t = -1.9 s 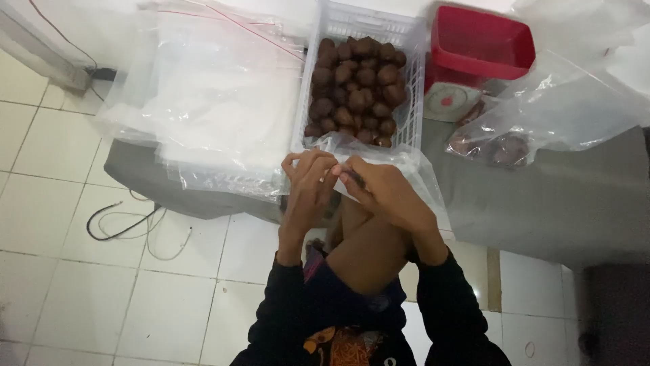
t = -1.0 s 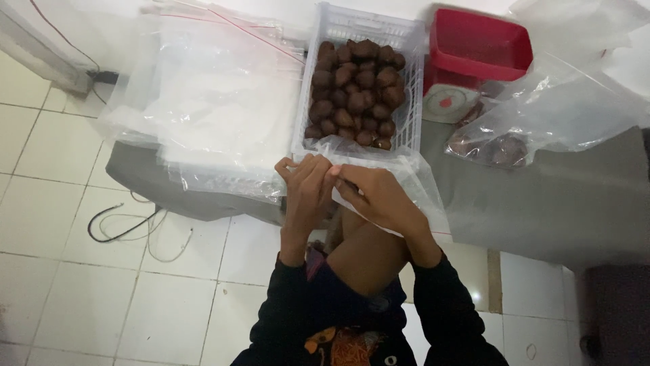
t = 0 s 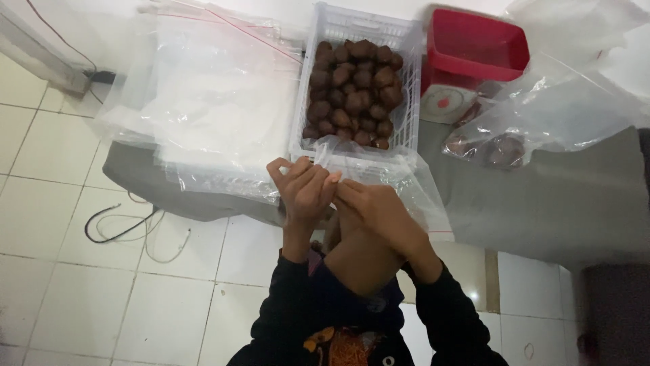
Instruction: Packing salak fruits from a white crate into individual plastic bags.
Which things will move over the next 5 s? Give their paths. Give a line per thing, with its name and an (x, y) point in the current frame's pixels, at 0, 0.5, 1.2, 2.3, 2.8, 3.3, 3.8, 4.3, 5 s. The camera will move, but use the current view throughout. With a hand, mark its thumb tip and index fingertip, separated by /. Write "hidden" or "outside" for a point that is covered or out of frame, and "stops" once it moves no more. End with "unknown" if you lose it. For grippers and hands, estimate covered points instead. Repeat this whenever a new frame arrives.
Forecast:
left hand: (340, 173)/(328, 185) (304, 168)/(316, 192) (300, 173)/(315, 187) (307, 176)/(324, 191) (306, 179)/(321, 192) (294, 180)/(317, 197) (287, 180)/(313, 196) (282, 180)/(307, 194) (271, 180)/(302, 191)
right hand: (338, 199)/(331, 197) (332, 203)/(332, 207) (338, 210)/(342, 211) (332, 205)/(337, 196) (334, 202)/(337, 204) (334, 207)/(341, 211) (336, 213)/(345, 214) (344, 217)/(349, 216) (356, 226)/(358, 221)

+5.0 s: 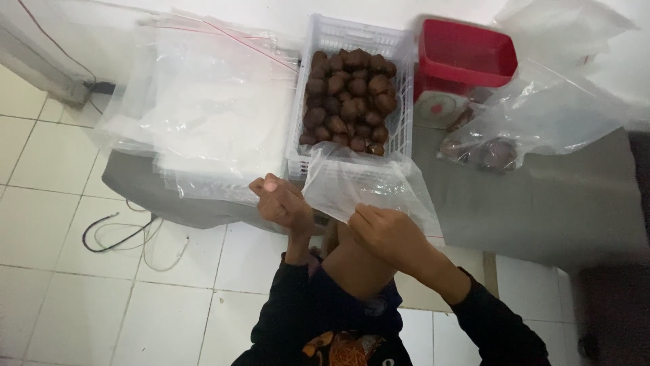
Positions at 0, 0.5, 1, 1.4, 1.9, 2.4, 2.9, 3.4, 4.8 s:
left hand: (270, 185)/(300, 195) (271, 182)/(300, 193) (286, 186)/(318, 201) (282, 189)/(316, 200) (269, 187)/(303, 199) (267, 186)/(305, 197) (270, 186)/(307, 199) (272, 184)/(307, 199) (267, 182)/(300, 194)
right hand: (354, 229)/(356, 224) (362, 228)/(359, 219) (326, 211)/(331, 208) (325, 213)/(333, 210) (329, 215)/(335, 215) (344, 219)/(346, 218) (365, 224)/(365, 223) (379, 227)/(377, 223) (410, 223)/(408, 224)

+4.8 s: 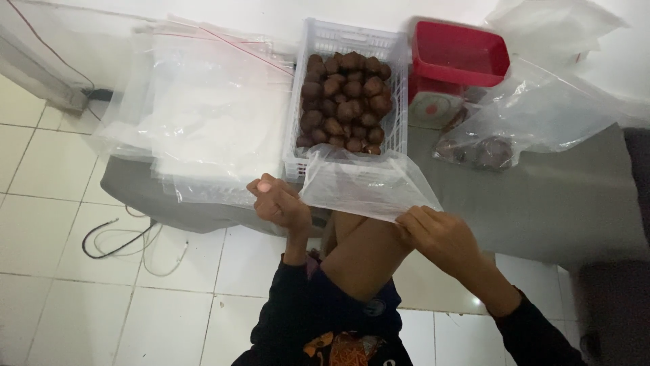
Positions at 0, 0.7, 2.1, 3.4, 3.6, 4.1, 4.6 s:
left hand: (262, 185)/(296, 196) (257, 187)/(290, 197) (251, 186)/(285, 197) (245, 186)/(280, 203) (240, 189)/(280, 200) (247, 184)/(286, 196) (248, 188)/(290, 194)
right hand: (406, 223)/(404, 224) (417, 225)/(418, 225) (447, 217)/(452, 221) (453, 219)/(458, 224) (448, 226)/(455, 230) (416, 237)/(438, 218) (381, 206)/(376, 196)

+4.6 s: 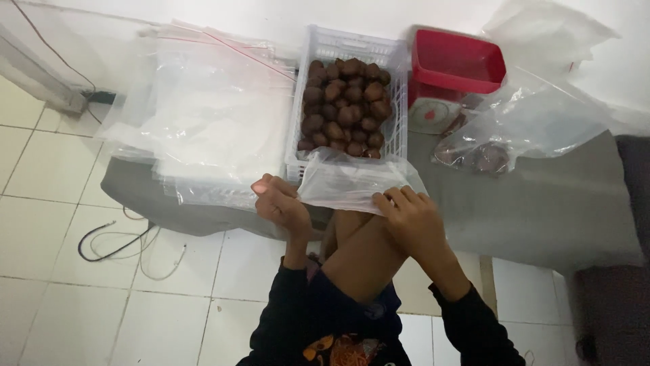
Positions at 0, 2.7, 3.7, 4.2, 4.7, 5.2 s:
clear zip bag holding salak fruits: (360, 184) (564, 184) (516, 153) stops
left hand: (254, 189)/(294, 196) (248, 184)/(276, 177) (243, 184)/(273, 178) stops
right hand: (382, 209)/(378, 199) outside (567, 138)/(606, 119) (450, 181)/(515, 174) (455, 168)/(509, 167) (458, 167)/(508, 166)

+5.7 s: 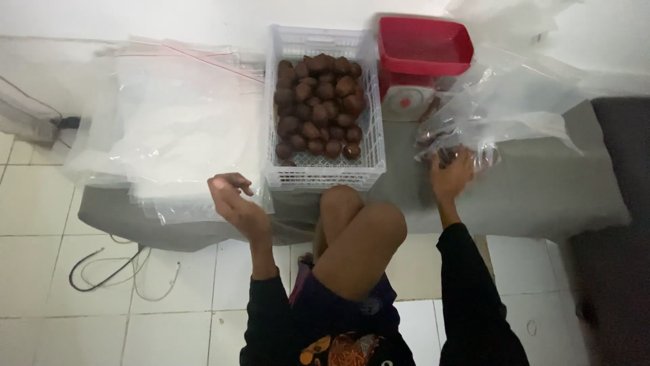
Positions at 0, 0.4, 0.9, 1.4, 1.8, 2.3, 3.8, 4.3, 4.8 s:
pair of brown salak fruits: (352, 145) (352, 145) (352, 145) (348, 145) (347, 148) (348, 150) (334, 105) (347, 89) (414, 22)
left hand: (213, 185)/(239, 182) (270, 112)/(266, 106) (278, 121)/(282, 102) (282, 117)/(287, 101) (286, 112)/(287, 103) stops
right hand: (433, 154)/(457, 146) (387, 106)/(387, 105) (349, 119)/(349, 123) (352, 141)/(352, 146) (354, 139)/(352, 145) (354, 143)/(355, 148) (330, 105)/(334, 94) (343, 92)/(352, 75) (403, 33)/(414, 15)

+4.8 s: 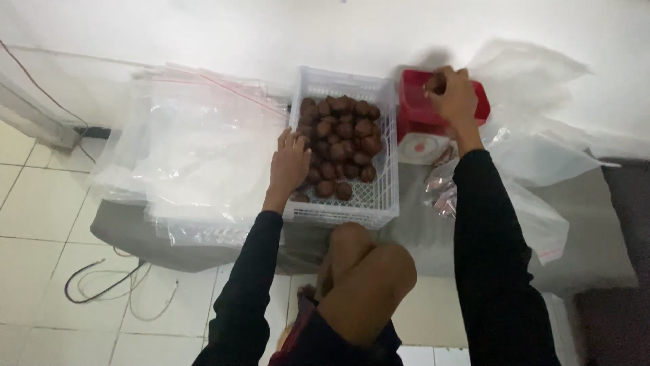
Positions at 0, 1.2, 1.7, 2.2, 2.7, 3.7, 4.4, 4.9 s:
pair of brown salak fruits: (438, 83) (420, 91) (422, 92) (420, 85) (422, 86) (421, 99) stops
brown salak fruit: (300, 198) (300, 198) (300, 198) (300, 198) (300, 198) (302, 196) (301, 194) (322, 186)
left hand: (309, 151)/(306, 142) (308, 148)/(304, 143) (309, 149)/(305, 142) (309, 148)/(306, 143) (309, 148)/(305, 142) (294, 157)/(304, 141) stops
right hand: (426, 90)/(437, 75) (406, 106)/(416, 87) (418, 105)/(424, 86) (413, 95)/(419, 82) (414, 97)/(425, 80) (305, 203)/(294, 189) (308, 199)/(304, 197) (320, 201)/(318, 171)

